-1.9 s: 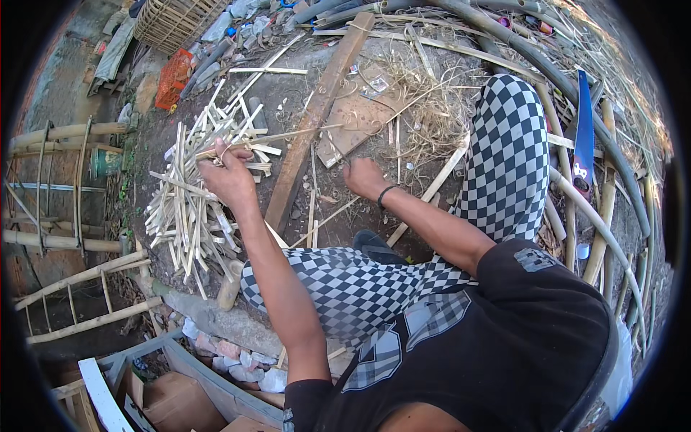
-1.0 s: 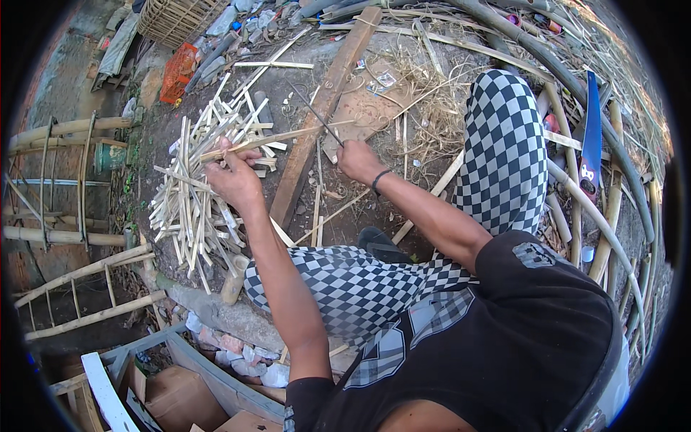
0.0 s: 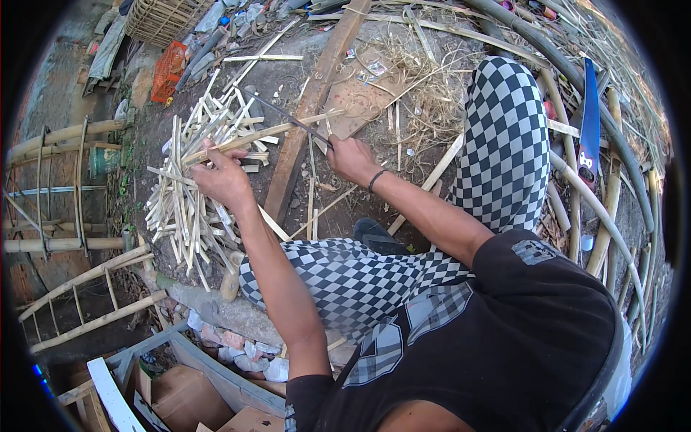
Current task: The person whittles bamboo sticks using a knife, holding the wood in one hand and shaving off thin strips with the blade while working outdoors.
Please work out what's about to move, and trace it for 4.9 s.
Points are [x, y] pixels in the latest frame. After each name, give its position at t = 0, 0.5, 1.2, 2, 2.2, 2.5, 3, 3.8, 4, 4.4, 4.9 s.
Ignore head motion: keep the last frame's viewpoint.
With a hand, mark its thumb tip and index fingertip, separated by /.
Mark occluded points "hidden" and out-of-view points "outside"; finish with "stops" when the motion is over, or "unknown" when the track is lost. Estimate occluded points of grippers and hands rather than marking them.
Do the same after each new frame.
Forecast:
long knife with curved handle: [302, 125] [358, 126] [313, 132] [326, 130] [366, 125] [296, 131] [324, 132] [373, 137] [375, 144] [365, 148] [365, 148]
long flat bamboo strip: [267, 132] [268, 126] [266, 130] [264, 132] [273, 124] [264, 135] [264, 132] [226, 120] [220, 106] [249, 17] [218, 21]
left hand: [208, 133]/[216, 151] [211, 130]/[214, 143] [202, 129]/[225, 130] [201, 133]/[218, 136] [210, 129]/[228, 129] [201, 141]/[217, 146] [200, 139]/[218, 139] [161, 130]/[188, 122] [151, 141]/[172, 132] [166, 126]/[177, 106] [163, 139]/[190, 108]
right hand: [336, 148]/[340, 149] [366, 147]/[369, 149] [344, 152]/[348, 153] [346, 147]/[352, 151] [373, 145]/[375, 149] [326, 149]/[332, 150] [346, 153]/[348, 153] [383, 148]/[396, 154] [390, 127]/[403, 116] unknown

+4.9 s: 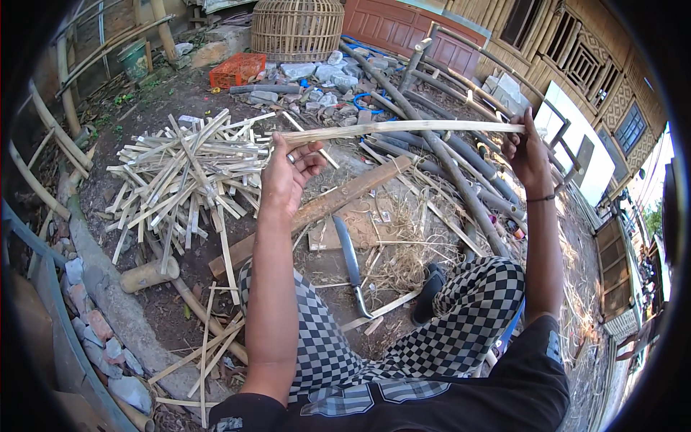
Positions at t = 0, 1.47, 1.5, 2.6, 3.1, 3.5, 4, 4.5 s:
long knife with curved handle: [351, 262] [351, 262] [351, 262] [351, 262] [350, 262] [350, 264] [357, 229] [354, 233]
long flat bamboo strip: [399, 126] [408, 141] [408, 142] [381, 185] [331, 173] [317, 171] [324, 179] [324, 177]
left hand: [275, 130]/[308, 136] [321, 153]/[308, 123] [327, 150]/[320, 121] [388, 154]/[386, 140] [333, 154]/[328, 149] [316, 151]/[311, 147] [323, 162]/[317, 157] [326, 164]/[317, 147]
right hand: [528, 108]/[512, 118] [538, 136]/[518, 137] [536, 136]/[517, 137] [393, 96]/[388, 110] [348, 285]/[364, 273] [351, 292]/[362, 285] [344, 253]/[352, 259] [345, 252]/[350, 254]

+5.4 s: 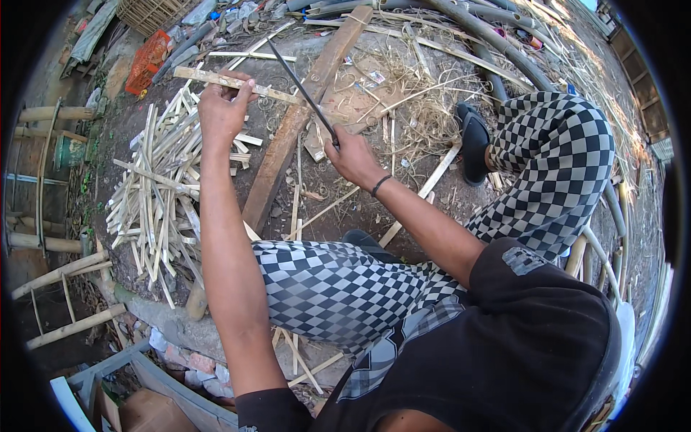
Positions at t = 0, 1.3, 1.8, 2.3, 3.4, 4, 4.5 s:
long knife with curved handle: [313, 106] [311, 103] [319, 105] [352, 118] [337, 117] [311, 121] [327, 127]
long flat bamboo strip: [257, 89] [268, 91] [268, 90] [274, 92] [266, 108] [259, 113] [261, 107]
left hand: [253, 77]/[247, 76] [259, 79]/[253, 81] [258, 75]/[251, 80] [257, 74]/[252, 78] [243, 101]/[244, 98] [236, 107]/[239, 104] [242, 99]/[244, 97]
right hand: [328, 142]/[337, 135] [326, 140]/[332, 135] [335, 140]/[340, 133] [352, 143]/[358, 137] [346, 149]/[351, 145] [329, 160]/[335, 150] [337, 158]/[343, 150]

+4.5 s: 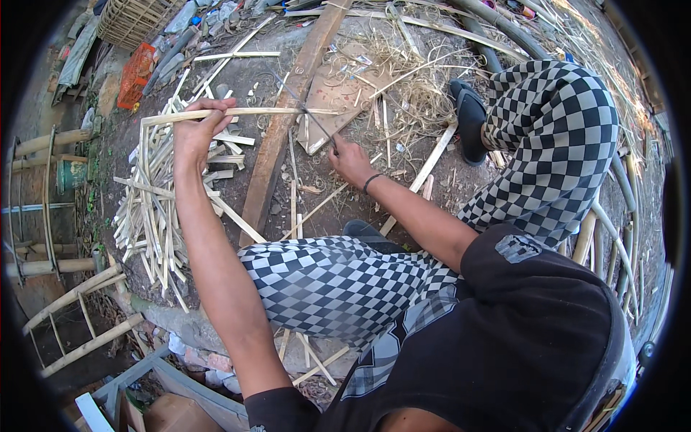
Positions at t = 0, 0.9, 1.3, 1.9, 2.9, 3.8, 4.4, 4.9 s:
long knife with curved handle: [314, 121] [351, 108] [293, 114] [325, 105] [331, 112] [296, 113] [330, 108] [349, 116]
left hand: [223, 107]/[224, 104] [237, 106]/[237, 107] [237, 126]/[226, 140] [238, 109]/[229, 119] [231, 112]/[222, 123] [229, 118]/[220, 131] [235, 111]/[226, 123] [236, 106]/[228, 117]
right hand: [330, 151]/[335, 141] [354, 132]/[364, 130] [319, 140]/[321, 129] [342, 131]/[346, 126] [346, 140]/[352, 135] [320, 147]/[324, 139] [341, 140]/[344, 133] [361, 144]/[365, 136]

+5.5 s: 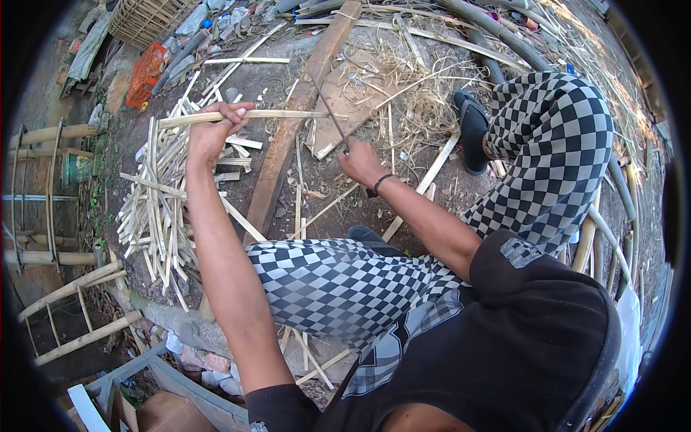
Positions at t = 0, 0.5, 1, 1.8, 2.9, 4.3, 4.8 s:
long knife with curved handle: [334, 120] [316, 124] [349, 134] [338, 118] [352, 143] stops
long flat bamboo strip: [254, 113] [248, 117] [257, 104] [255, 115] [227, 119] [149, 260] hidden
left hand: [243, 108]/[236, 117] [242, 108]/[240, 115] [250, 96]/[246, 103] [250, 114]/[242, 126] [173, 113]/[171, 113] [123, 230]/[121, 222] [212, 261]/[199, 255]
right hand: [345, 150]/[352, 144] [329, 149]/[334, 141] [355, 150]/[362, 143] [348, 149]/[353, 142] [343, 120]/[340, 119] [333, 42]/[346, 37] outside

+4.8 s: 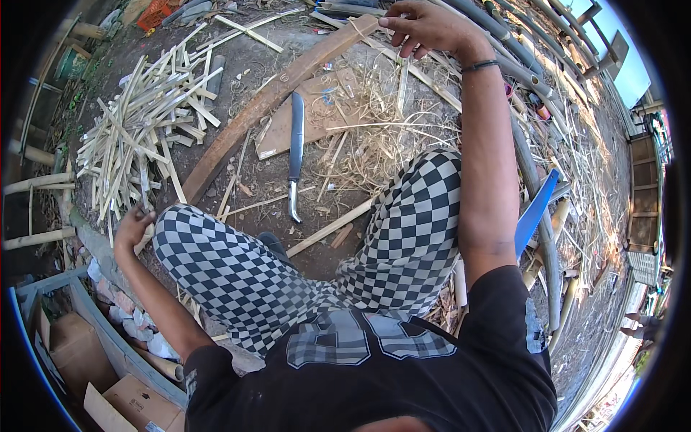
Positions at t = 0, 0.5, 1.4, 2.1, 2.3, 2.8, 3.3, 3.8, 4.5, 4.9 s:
short flat bamboo strip: [403, 85] [403, 85] [402, 97] outside outside [225, 61] [212, 82] [236, 72] [253, 83] [269, 85]
left hand: [152, 211]/[143, 200] [321, 95]/[327, 74] [404, 115]/[397, 107] [395, 33]/[384, 20] [312, 39]/[316, 27] [151, 14]/outside [188, 20]/[174, 3] [230, 17]/[208, 1] [255, 15]/outside [287, 15]/outside
right hand: [386, 17]/[396, 27] [394, 42]/[397, 46] [390, 53]/[396, 56] [380, 5]/outside outside [255, 70]/[254, 78] [227, 86]/[231, 55] [250, 63]/[258, 61] [285, 23]/[288, 30] [280, 51]/[287, 52]

